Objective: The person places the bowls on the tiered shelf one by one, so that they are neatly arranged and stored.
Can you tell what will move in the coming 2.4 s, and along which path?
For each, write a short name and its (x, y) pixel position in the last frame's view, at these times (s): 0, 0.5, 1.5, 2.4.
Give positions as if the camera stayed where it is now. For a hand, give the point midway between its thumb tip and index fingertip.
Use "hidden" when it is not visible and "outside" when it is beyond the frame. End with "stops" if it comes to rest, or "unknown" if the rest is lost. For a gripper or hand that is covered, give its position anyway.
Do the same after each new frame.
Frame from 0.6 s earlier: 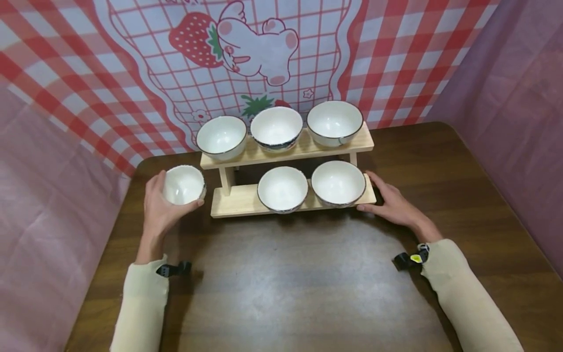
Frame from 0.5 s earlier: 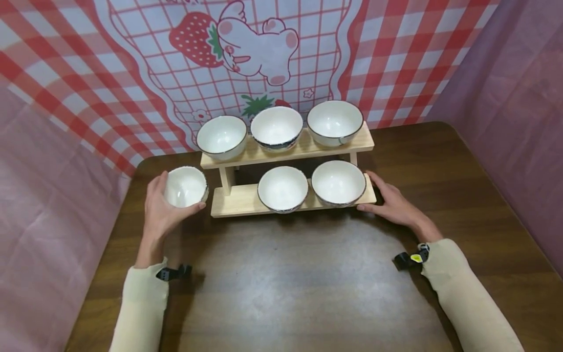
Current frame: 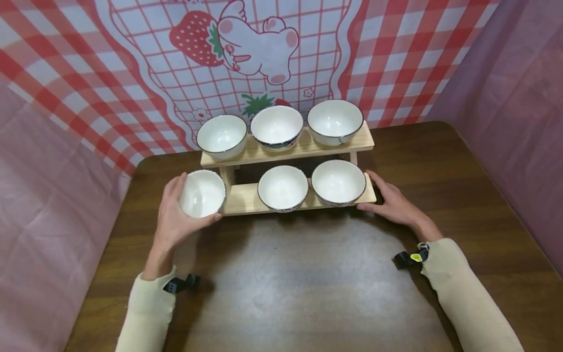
white ceramic bowl: (202, 194) (219, 196) (229, 190) hidden
left hand: (207, 194) (225, 195) (234, 190) unknown

